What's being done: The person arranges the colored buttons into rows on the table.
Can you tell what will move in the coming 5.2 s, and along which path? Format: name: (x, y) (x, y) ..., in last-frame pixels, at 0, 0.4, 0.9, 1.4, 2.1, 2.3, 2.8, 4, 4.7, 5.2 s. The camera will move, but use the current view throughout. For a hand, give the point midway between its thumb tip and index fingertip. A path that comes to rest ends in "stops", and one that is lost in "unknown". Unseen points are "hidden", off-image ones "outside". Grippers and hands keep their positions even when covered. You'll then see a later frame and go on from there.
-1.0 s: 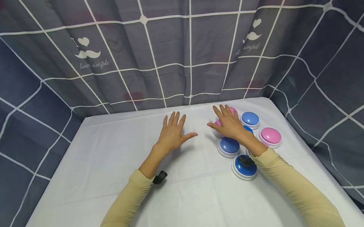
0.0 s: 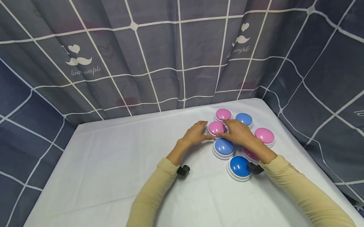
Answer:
pink button with white base: (216, 129) (216, 128) (216, 128) (212, 126) (192, 119) (184, 119) (159, 123) (121, 151) stops
left hand: (210, 130) (212, 131) (215, 133) (209, 130) (188, 122) (181, 121) (156, 127) (116, 156) (113, 153) (138, 137)
right hand: (220, 128) (221, 131) (220, 131) (216, 126) (196, 120) (188, 119) (162, 123) (122, 151) (126, 150) (161, 134)

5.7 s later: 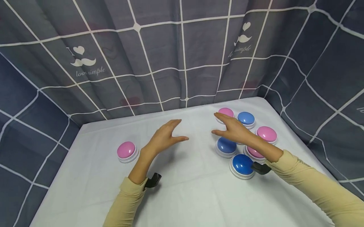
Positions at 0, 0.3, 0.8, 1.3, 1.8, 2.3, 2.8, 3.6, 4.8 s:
light blue button with white base: (226, 146) (226, 146) (226, 146) (226, 146) (226, 145) (208, 134) (173, 130) (148, 143) (148, 144)
left hand: (183, 130) (201, 131) (219, 142) (224, 147) (223, 148) (204, 137) (169, 133) (144, 148) (143, 146)
right hand: (213, 123) (225, 129) (232, 143) (231, 147) (229, 147) (212, 134) (177, 130) (151, 143) (159, 138)

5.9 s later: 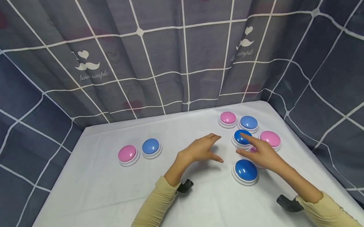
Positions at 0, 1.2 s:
left hand: (222, 150) (240, 170)
right hand: (239, 144) (255, 175)

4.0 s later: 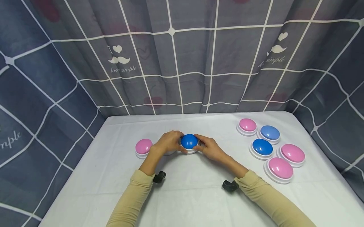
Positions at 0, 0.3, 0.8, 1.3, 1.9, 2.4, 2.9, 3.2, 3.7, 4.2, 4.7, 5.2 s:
pink button with white base: (280, 169) (280, 169) (280, 169) (280, 169) (280, 169) (280, 169) (281, 168) (282, 168) (281, 169) (270, 160) (238, 143) (217, 139)
left hand: (185, 146) (185, 147) (191, 141) (228, 140) (266, 159) (274, 171) (274, 173) (275, 173) (274, 173) (264, 163) (233, 146) (212, 143)
right hand: (193, 142) (192, 142) (197, 138) (246, 133) (292, 155) (291, 168) (288, 173) (287, 173) (287, 173) (277, 163) (243, 145) (221, 140)

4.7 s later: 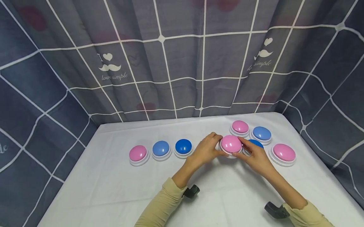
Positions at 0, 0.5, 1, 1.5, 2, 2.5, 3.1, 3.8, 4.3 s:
pink button with white base: (231, 145) (210, 142) (205, 144) stops
left hand: (226, 149) (205, 147) (200, 149) (200, 149) (205, 144) (232, 144) (249, 147) stops
right hand: (235, 147) (214, 143) (209, 145) (209, 145) (215, 142) (247, 141) (265, 149) (261, 151) (260, 151)

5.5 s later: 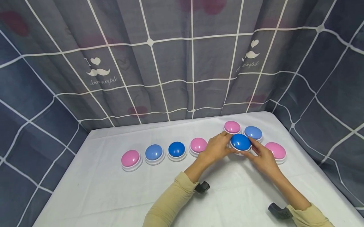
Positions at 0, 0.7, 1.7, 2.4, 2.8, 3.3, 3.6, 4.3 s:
dark blue button with white base: (240, 143) (220, 143) (165, 160) (134, 178) (131, 183) (126, 185) stops
left hand: (237, 143) (216, 146) (161, 164) (127, 185) (124, 189) (118, 192) (120, 194) (120, 195)
right hand: (246, 145) (225, 146) (169, 161) (136, 179) (133, 183) (127, 185) (129, 187) (127, 190)

